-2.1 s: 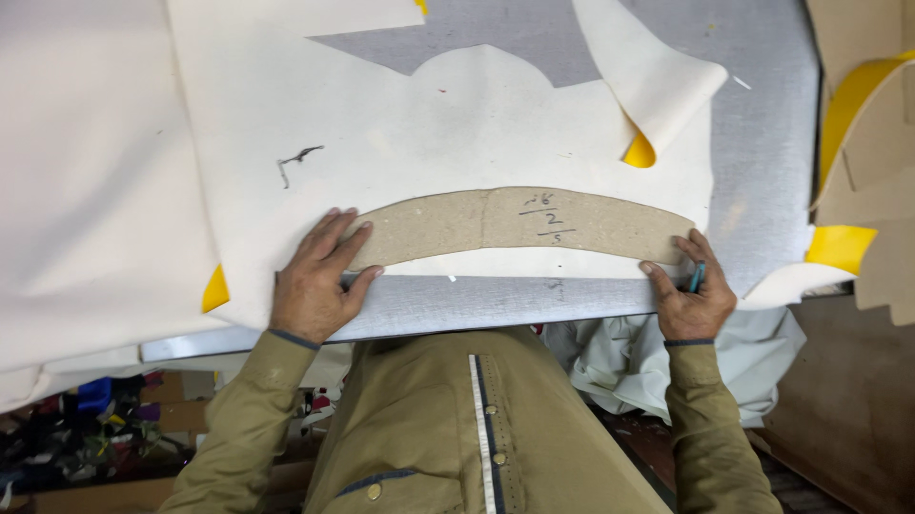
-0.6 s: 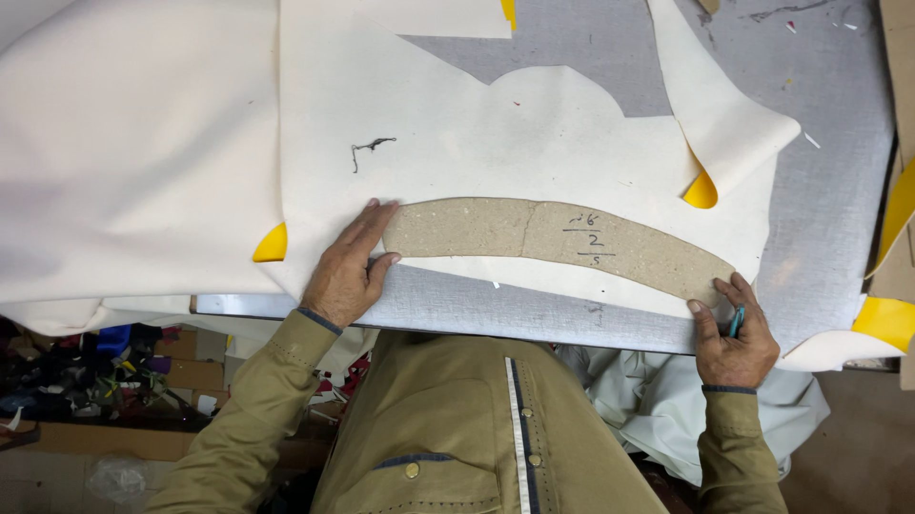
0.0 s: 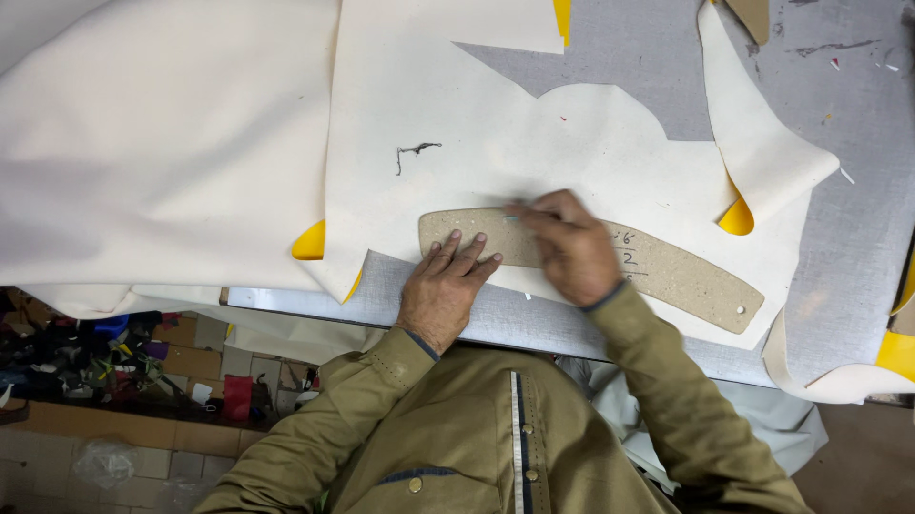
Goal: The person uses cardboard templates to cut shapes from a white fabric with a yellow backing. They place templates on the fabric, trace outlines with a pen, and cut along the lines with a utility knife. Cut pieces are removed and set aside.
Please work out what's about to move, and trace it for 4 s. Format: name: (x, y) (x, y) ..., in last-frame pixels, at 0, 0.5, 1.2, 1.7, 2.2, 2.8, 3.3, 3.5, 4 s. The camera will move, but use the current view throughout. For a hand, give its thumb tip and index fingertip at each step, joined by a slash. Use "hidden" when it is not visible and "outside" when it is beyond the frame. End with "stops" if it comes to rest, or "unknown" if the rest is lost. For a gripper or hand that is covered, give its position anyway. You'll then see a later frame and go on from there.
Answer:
curved cardboard template: (598, 251) (592, 248) (586, 255) (576, 242) (611, 246) (603, 236) (609, 234) (603, 239) (594, 240)
blue utility knife: (526, 217) (468, 207) (625, 234) (791, 299) (670, 310) (435, 238) (450, 296) (481, 298) (490, 259)
left hand: (473, 280)/(494, 261) (469, 282)/(486, 265) (555, 295)/(590, 262) (539, 275)/(587, 262) (386, 209)/(405, 179) (455, 217)/(494, 223) (474, 219)/(485, 219) (487, 211)/(527, 234) (541, 232)/(551, 227)
right hand: (551, 235)/(520, 212) (452, 234)/(436, 209) (608, 241)/(598, 220) (787, 313)/(779, 299) (672, 330)/(673, 305) (430, 244)/(438, 211) (447, 288)/(446, 253) (494, 298)/(470, 281) (481, 275)/(457, 252)

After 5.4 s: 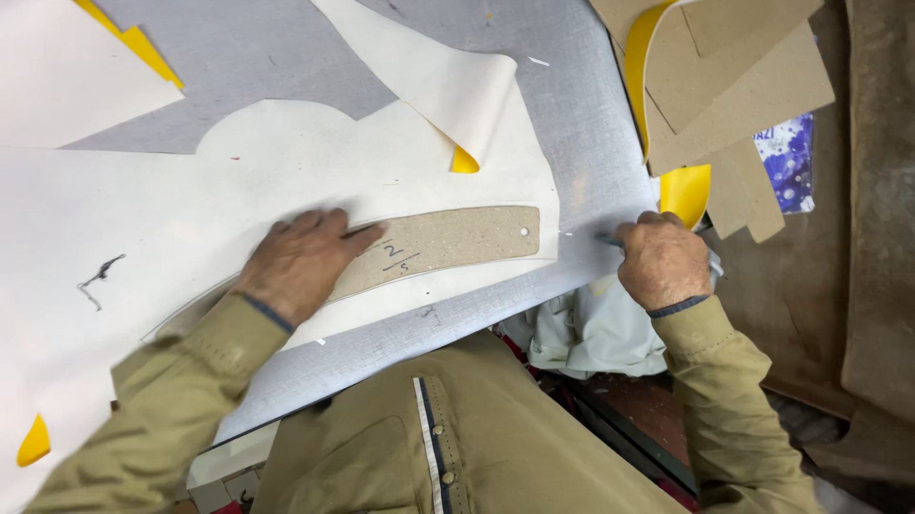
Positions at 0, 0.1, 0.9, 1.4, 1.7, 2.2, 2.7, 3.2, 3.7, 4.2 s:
curved cardboard template: (357, 260) (355, 265) (200, 280) (331, 218) (529, 89) outside stops
blue utility knife: (615, 238) (570, 236) (472, 220) (420, 214) (574, 44) (444, 232) (549, 205) (545, 199) (682, 141) (457, 237)
curved white and yellow fabric band: hidden hidden (209, 352) (209, 352) (332, 326) (300, 367) (217, 255) (312, 249) (495, 199) (339, 236)
thin white fabric offcut: hidden hidden hidden (344, 397) (344, 397) (344, 397) (344, 397) (344, 397) (318, 287) (366, 309)
left hand: (323, 270)/(378, 229) (304, 292)/(321, 226) (108, 284)/(146, 248) (198, 275)/(185, 240) (270, 352)/(252, 318) (270, 375)/(274, 351) (80, 300)/(94, 291) (163, 256)/(173, 222) (170, 248)/(195, 235) (220, 291)/(176, 213)
right hand: (617, 254)/(601, 238) (572, 251)/(564, 227) (434, 265)/(451, 209) (376, 238)/(359, 195) (528, 74)/(529, 4) (443, 257)/(422, 211) (543, 178)/(527, 168) (530, 185)/(551, 163) (638, 152)/(658, 152) (433, 262)/(447, 235)

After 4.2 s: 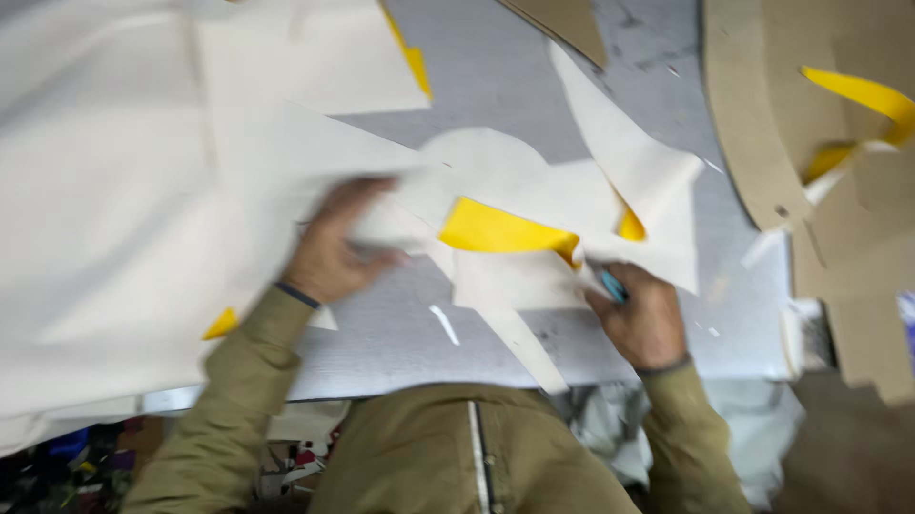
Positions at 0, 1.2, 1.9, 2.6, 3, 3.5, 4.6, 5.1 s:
blue utility knife: (610, 284) (559, 234) (726, 269) (657, 385) (645, 224) (870, 303) (754, 169) (605, 222)
large white fabric sheet with yellow backing: (272, 214) (272, 214) (272, 214) (272, 214) (291, 192) (323, 184) (279, 192) (261, 214)
thin white fabric offcut: (500, 321) (491, 309) (539, 282) (706, 498) hidden hidden hidden hidden
triangular white fabric offcut: (632, 154) (632, 154) (632, 154) (632, 154) (635, 134) (772, 264) (719, 190) (698, 199)
left hand: (406, 263)/(404, 189) (401, 259)/(422, 216) (407, 282)/(417, 270) (468, 259)/(463, 221) (515, 248)/(497, 185) (544, 279)/(570, 205) (403, 296)/(429, 285) (491, 323)/(503, 259)
right hand: (580, 299)/(600, 280) (520, 250)/(536, 240) (697, 282)/(713, 268) (664, 402)/(668, 389) (630, 228)/(621, 216) (843, 290)/(825, 270) (728, 183)/(755, 167) (622, 247)/(607, 225)

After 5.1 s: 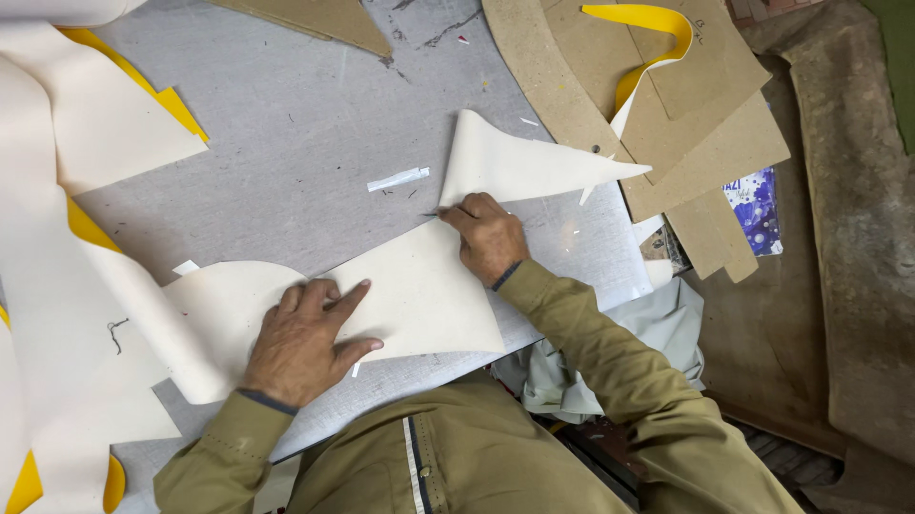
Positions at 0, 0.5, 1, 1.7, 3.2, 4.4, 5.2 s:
curved cardboard template: (532, 60) (532, 60) (532, 60) (532, 60) outside outside outside
blue utility knife: (452, 213) (583, 150) (494, 125) (340, 53) outside outside (504, 60)
large white fabric sheet with yellow backing: (93, 336) (73, 271) stops
triangular white fabric offcut: (522, 163) (510, 178) (392, 183) (385, 149) stops
large cardboard template marked XL-L: (315, 17) (315, 17) (315, 17) outside outside stops
bunch of long cardboard templates: hidden hidden outside outside outside outside (350, 10)
left hand: (373, 354)/(365, 286) (444, 240)/(412, 178) (315, 250)/(328, 226) (218, 5)/(210, 5) outside outside (294, 185)/(259, 121)
right hand: (477, 229)/(453, 215) (559, 184)/(581, 148) (486, 142)/(495, 120) (319, 67)/(327, 46) (498, 22)/outside (585, 11)/outside (490, 101)/(506, 42)

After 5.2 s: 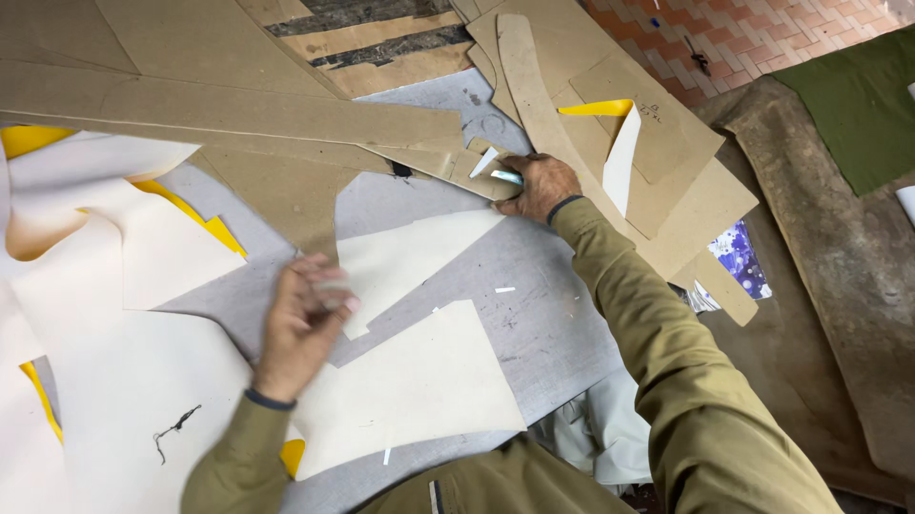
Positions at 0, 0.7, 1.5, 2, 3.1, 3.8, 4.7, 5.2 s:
blue utility knife: (508, 177) (582, 190) (631, 196) (502, 292) (502, 227) (453, 320) (522, 339) (498, 261)
large white fabric sheet with yellow backing: (150, 421) (150, 421) (150, 421) (150, 421) (180, 424) (170, 426) (119, 496) (116, 502)
long narrow cardboard strip: (443, 164) (576, 241) (621, 165) (624, 215) stops
short cardboard template with red label: hidden hidden hidden (374, 300) (487, 235) (416, 315) (408, 373) (405, 377)
left hand: (344, 304)/(315, 256) (525, 278)/(500, 233) (475, 157)/(486, 142) (296, 345)/(314, 325) (316, 428)/(298, 387) (166, 468)/(113, 491) (323, 443)/(311, 413) (320, 442)/(312, 418)
right hand: (500, 210)/(507, 163) (547, 208)/(582, 182) (632, 205)/(633, 179) (477, 312)/(471, 257) (506, 260)/(493, 218) (444, 340)/(429, 305) (506, 349)/(504, 318) (481, 286)/(492, 249)

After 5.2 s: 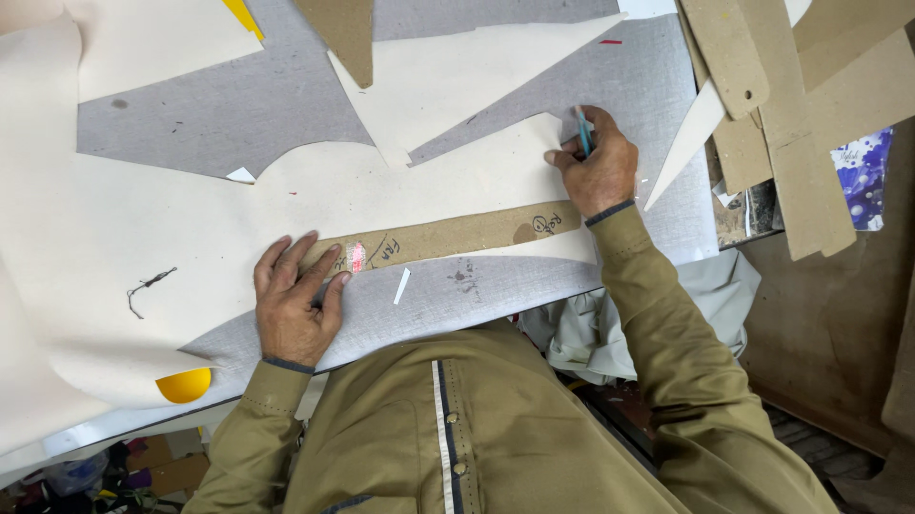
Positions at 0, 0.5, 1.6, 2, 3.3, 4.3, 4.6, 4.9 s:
blue utility knife: (583, 133) (576, 221) (359, 234) (361, 232) (340, 270) (392, 258) (524, 230) (607, 210)
large white fabric sheet with yellow backing: (129, 283) (121, 219) stops
short cardboard template with red label: (443, 237) (434, 232) (455, 230) (444, 229) (467, 218) (460, 227) (456, 228) (442, 235)
left hand: (343, 279)/(338, 253) (325, 284)/(306, 259) (422, 333)/(386, 270) (417, 334)/(380, 276) (357, 235)/(439, 227) (417, 234)/(435, 220) (414, 230)/(419, 229) (407, 236)/(392, 235)
right hand: (552, 158)/(581, 115) (550, 216)/(560, 183) (387, 251)/(352, 235) (367, 246)/(342, 235) (345, 291)/(339, 253) (384, 283)/(354, 271) (514, 250)/(483, 238) (614, 215)/(587, 207)

